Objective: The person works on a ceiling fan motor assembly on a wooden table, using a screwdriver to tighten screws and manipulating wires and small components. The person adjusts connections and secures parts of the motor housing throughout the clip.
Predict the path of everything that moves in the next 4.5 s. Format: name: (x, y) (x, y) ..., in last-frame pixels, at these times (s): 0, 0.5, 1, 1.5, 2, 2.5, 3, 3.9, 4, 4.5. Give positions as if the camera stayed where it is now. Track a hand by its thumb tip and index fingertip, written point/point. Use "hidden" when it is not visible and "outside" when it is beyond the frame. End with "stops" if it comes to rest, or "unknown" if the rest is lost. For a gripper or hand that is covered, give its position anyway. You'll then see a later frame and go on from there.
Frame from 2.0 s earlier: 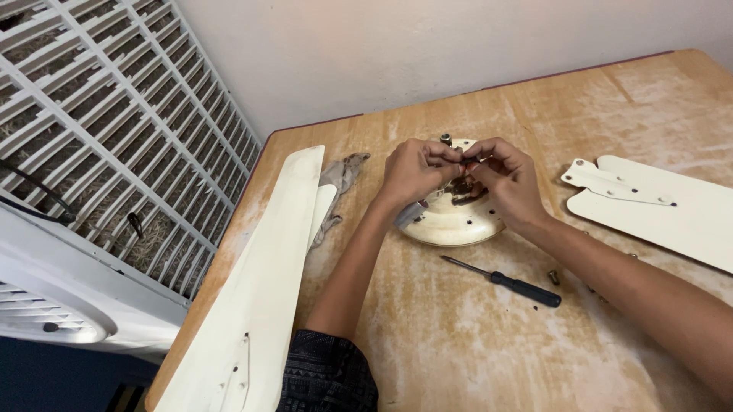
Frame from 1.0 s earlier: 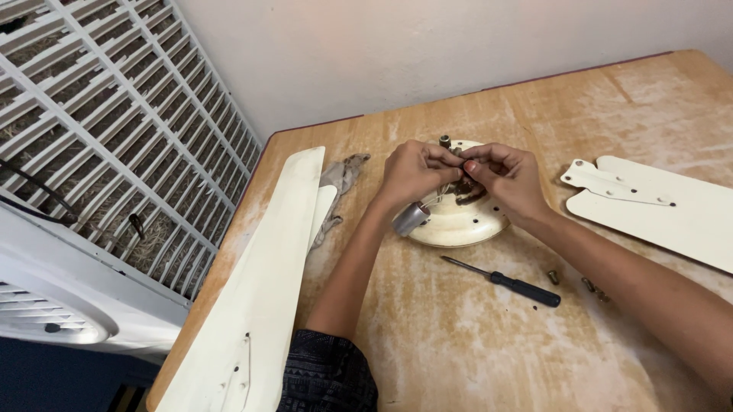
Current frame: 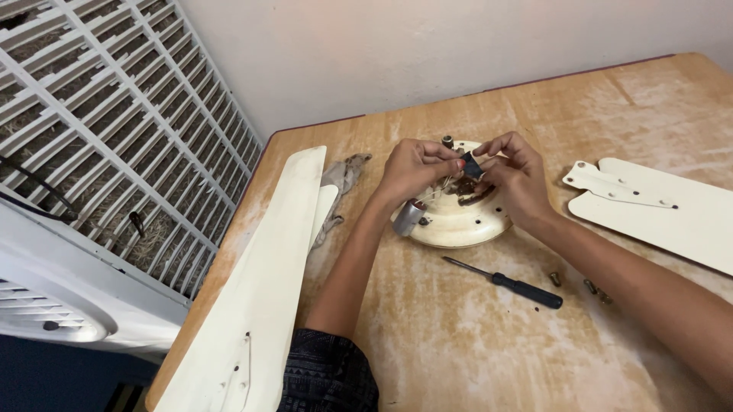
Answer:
black electrical tape: (471, 166) (467, 164) (461, 165) (459, 168) (462, 167) (467, 174) (463, 166) (463, 156) stops
left hand: (461, 166)/(459, 161) (453, 163)/(456, 160) (452, 166)/(455, 162) (453, 177)/(459, 163) (450, 181)/(461, 168) (455, 184)/(459, 157) (453, 174)/(458, 154) (453, 164)/(454, 141) stops
right hand: (486, 168)/(488, 156) (471, 173)/(469, 158) (466, 172)/(464, 164) (466, 167)/(464, 162) (466, 166)/(466, 161) (475, 163)/(472, 162) (481, 165)/(466, 160) (473, 158)/(471, 162) stops

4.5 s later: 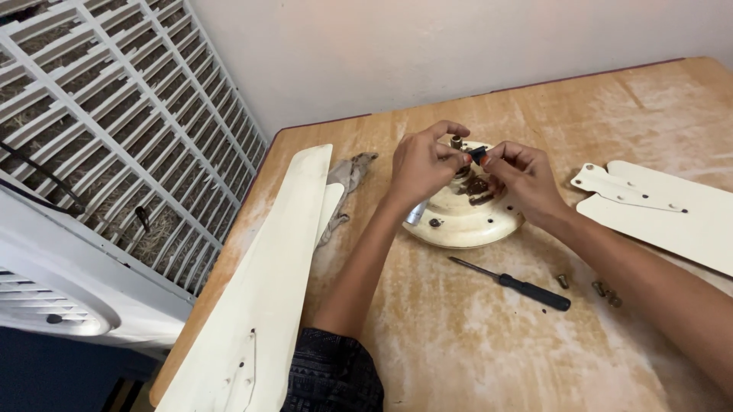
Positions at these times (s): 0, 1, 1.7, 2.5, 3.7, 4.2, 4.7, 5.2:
black electrical tape: (478, 153) (477, 154) (476, 155) (474, 168) (479, 166) (480, 169) (481, 161) (480, 158)
left hand: (463, 160)/(464, 139) (460, 163)/(466, 155) (464, 162)/(465, 156) (464, 171)/(468, 169) (468, 169)/(477, 157) (469, 170)/(476, 162) (470, 166)/(471, 161) (466, 163)/(470, 156)
right hand: (486, 160)/(484, 166) (482, 167)/(486, 148) (493, 164)/(486, 155) (487, 169)/(484, 164) (487, 162)/(484, 154) (489, 164)/(484, 160) (503, 154)/(498, 145) (484, 166)/(481, 155)

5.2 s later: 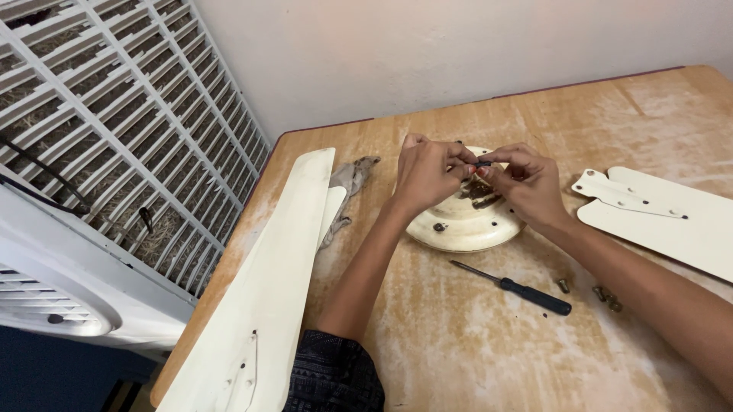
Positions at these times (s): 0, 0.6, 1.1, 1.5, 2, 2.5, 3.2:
right hand: (486, 171)/(482, 160) (485, 174)/(485, 174) (491, 167)/(488, 154) (492, 166)/(490, 166) (501, 158)/(490, 148) (489, 162)/(482, 148) (496, 161)/(496, 171)

